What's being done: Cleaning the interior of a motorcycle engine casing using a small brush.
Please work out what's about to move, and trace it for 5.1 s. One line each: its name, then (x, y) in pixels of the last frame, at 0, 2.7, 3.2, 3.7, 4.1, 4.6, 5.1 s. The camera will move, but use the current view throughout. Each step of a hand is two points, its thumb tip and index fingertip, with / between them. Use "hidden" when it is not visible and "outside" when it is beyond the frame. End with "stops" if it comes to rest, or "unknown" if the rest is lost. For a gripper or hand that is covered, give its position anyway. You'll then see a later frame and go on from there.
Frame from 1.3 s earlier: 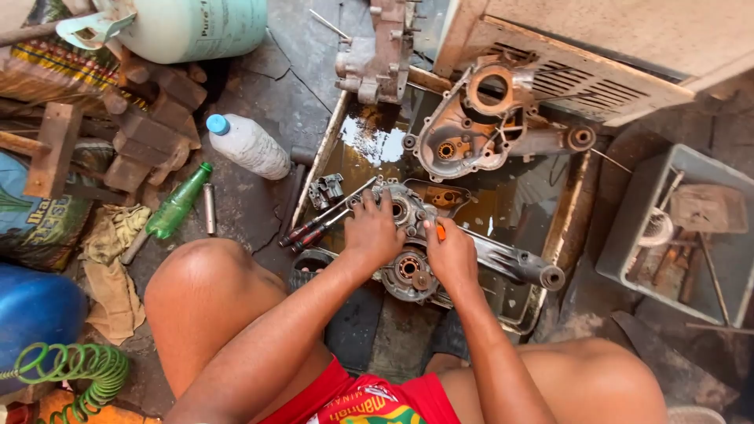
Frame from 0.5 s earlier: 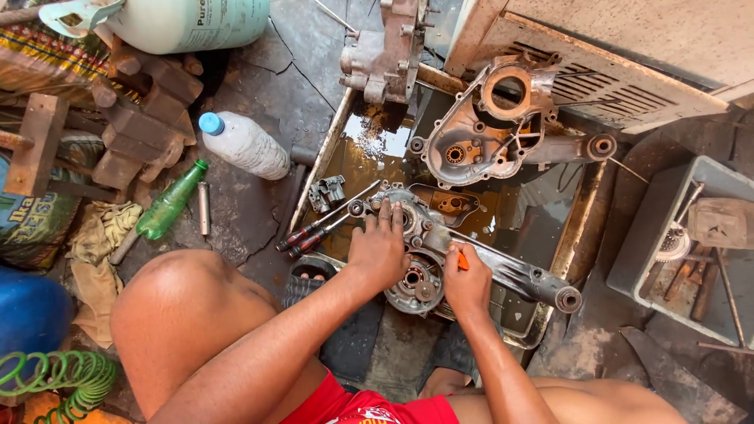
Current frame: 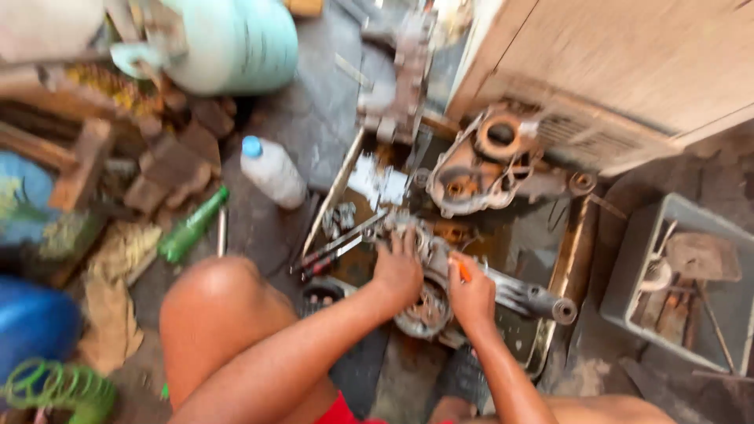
small orange-handled brush: (461, 267) (405, 112) (401, 116) (404, 106) (402, 116) (408, 116) (402, 120)
grey engine casing half with long arm and bearing: (445, 269) hidden hidden (415, 234) (417, 223) stops
right hand: (452, 259)/(451, 254) (400, 116)/(397, 107) (396, 117)/(392, 111) (397, 101)/(392, 112) (396, 113)/(392, 114) (402, 114)/(399, 115) (397, 118)/(394, 118)

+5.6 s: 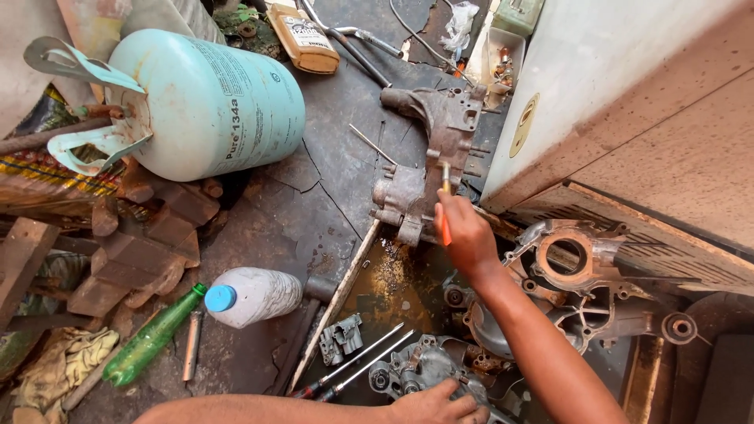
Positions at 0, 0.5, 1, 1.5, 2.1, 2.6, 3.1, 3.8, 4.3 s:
small orange-handled brush: (445, 207) (463, 190) (469, 184) (450, 179) (471, 191) (446, 225) (462, 239) outside outside
grey engine casing half with long arm and bearing: (450, 378) (450, 377) (451, 378) (450, 379) (452, 378) (453, 384) (466, 410) outside outside
left hand: outside/(487, 418) outside/(481, 421) outside/(483, 418) outside/(480, 419) outside/(481, 418) outside outside outside outside
right hand: (437, 208)/(439, 193) (453, 198)/(450, 182) (462, 187)/(456, 172) (441, 179)/(434, 169) (465, 195)/(459, 183) (438, 228)/(438, 216) (449, 230)/(449, 255) outside outside

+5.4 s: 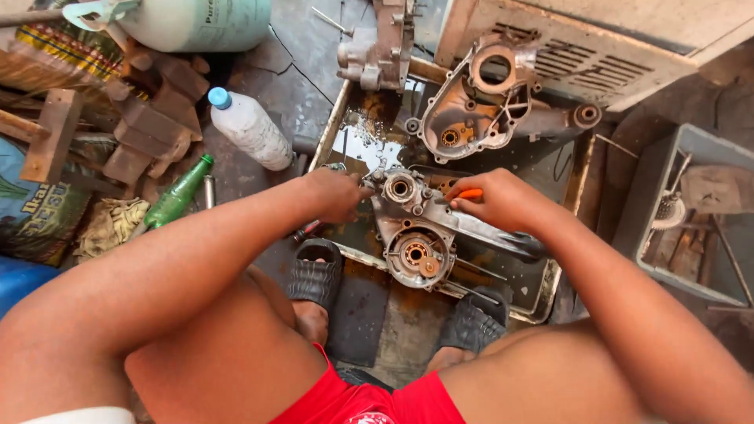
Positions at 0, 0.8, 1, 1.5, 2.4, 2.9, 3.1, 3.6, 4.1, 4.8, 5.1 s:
small orange-handled brush: (467, 194) (436, 194) (437, 195) (450, 206) (459, 198) (474, 192) (483, 193) (500, 207) (499, 253) (479, 231) (458, 228)
grey engine casing half with long arm and bearing: (434, 214) (432, 215) (432, 216) (436, 220) (440, 215) (442, 215) (443, 215) (447, 214) stops
left hand: (356, 220)/(368, 196) (377, 204)/(394, 192) (377, 205)/(395, 192) (376, 207)/(393, 194) (373, 214)/(396, 194) (371, 215)/(394, 193) (372, 213)/(393, 193) (377, 218)/(397, 193) (390, 214)/(396, 193) (387, 213)/(394, 192) (378, 210)/(390, 190)
right hand: (451, 206)/(447, 202) (426, 199)/(426, 202) (429, 202)/(430, 204) (442, 213)/(441, 215) (455, 204)/(466, 215) (471, 201)/(484, 209) (479, 203)/(492, 211) (497, 215)/(507, 227) (494, 253)/(502, 260) (477, 232)/(486, 240) (455, 229)/(459, 234)

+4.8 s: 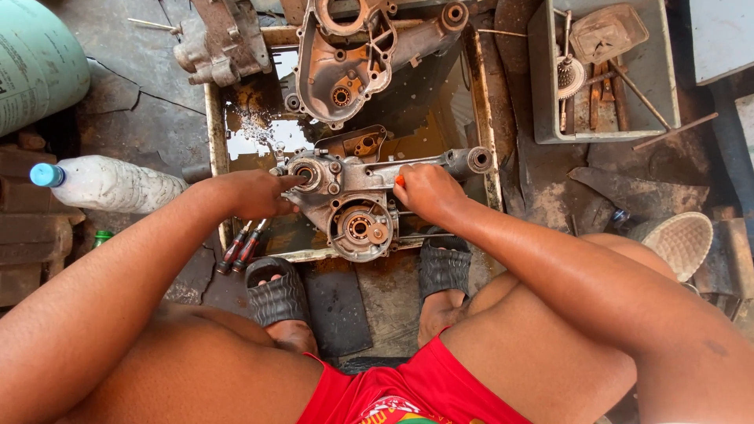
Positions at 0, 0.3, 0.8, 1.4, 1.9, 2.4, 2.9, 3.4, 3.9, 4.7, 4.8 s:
small orange-handled brush: (399, 180) (380, 187) (400, 171) (371, 200) (376, 205) (374, 217) (340, 224) (315, 233) (351, 227) (402, 217) (400, 210)
grey engine casing half with long arm and bearing: (363, 180) (361, 179) (357, 181) (354, 183) (352, 184) (352, 183) (347, 184) (347, 185) (344, 185) (352, 186) (353, 183)
left hand: (298, 208)/(300, 183) (285, 211)/(292, 184) (277, 208)/(276, 171) (269, 219)/(261, 198) (267, 218)/(254, 209) (275, 214)/(269, 197) (261, 218)/(255, 202) (273, 214)/(268, 187) (278, 214)/(277, 179) (284, 203)/(279, 184) (284, 208)/(278, 189)
right hand: (398, 183)/(410, 186) (377, 189)/(384, 192) (391, 176)/(380, 171) (366, 204)/(357, 200) (367, 207)/(370, 205) (379, 217)/(382, 215) (344, 226)/(348, 219) (321, 240)/(320, 232) (348, 228)/(343, 218) (404, 220)/(413, 213) (400, 214)/(412, 211)

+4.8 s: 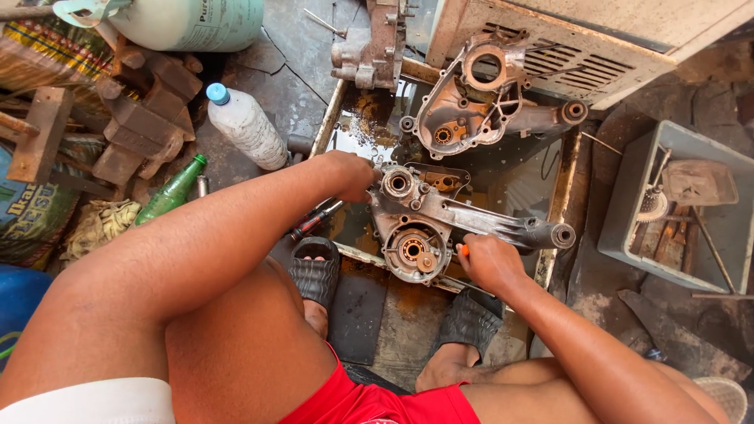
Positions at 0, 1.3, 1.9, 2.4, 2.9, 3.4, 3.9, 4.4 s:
small orange-handled brush: (462, 250) (445, 229) (452, 222) (463, 209) (475, 222) (478, 223) (454, 239) (435, 233)
left hand: (368, 201)/(368, 184) (376, 182)/(382, 163) (369, 188)/(365, 182) (379, 191)/(386, 170) (384, 207)/(407, 169) (376, 203)/(405, 175) (403, 192)/(399, 165) (387, 185)/(362, 162)
right hand: (460, 253)/(472, 255) (440, 229)/(448, 229) (449, 223)/(454, 227) (462, 212)/(473, 224) (472, 222)/(482, 228) (472, 219)/(471, 231) (446, 232)/(438, 228) (429, 225)/(422, 217)

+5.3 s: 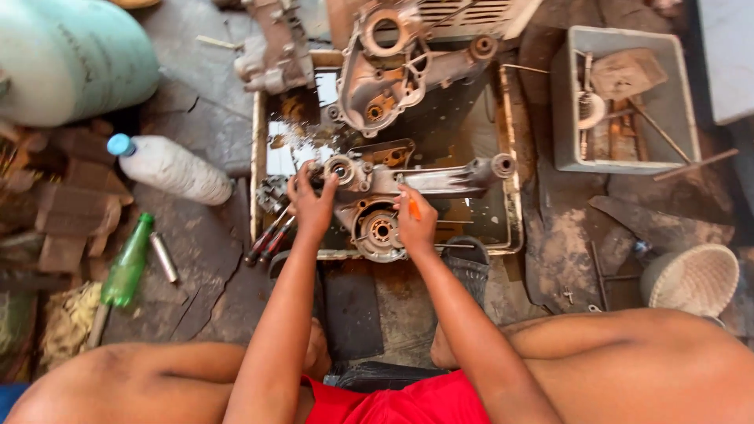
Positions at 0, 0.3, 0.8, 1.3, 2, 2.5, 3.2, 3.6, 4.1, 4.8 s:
small orange-handled brush: (411, 205) (425, 196) (430, 185) (411, 206) (406, 227) (410, 224) (408, 228) stops
left hand: (336, 179)/(312, 166) (338, 179)/(314, 167) (338, 178)/(318, 168) (338, 179)/(319, 169) (300, 139)/(326, 144) (240, 136)/(268, 148) (277, 162)/(297, 174) (302, 170)/(307, 160) (317, 204)/(304, 170) (317, 206)/(302, 177)
right hand: (406, 196)/(398, 188) (417, 187)/(403, 184) (420, 177)/(407, 181) (398, 198)/(386, 201) (399, 214)/(395, 193) (403, 212)/(393, 192) (400, 214)/(394, 196) (400, 216)/(394, 197) (401, 221)/(392, 201) (399, 223)/(390, 201)

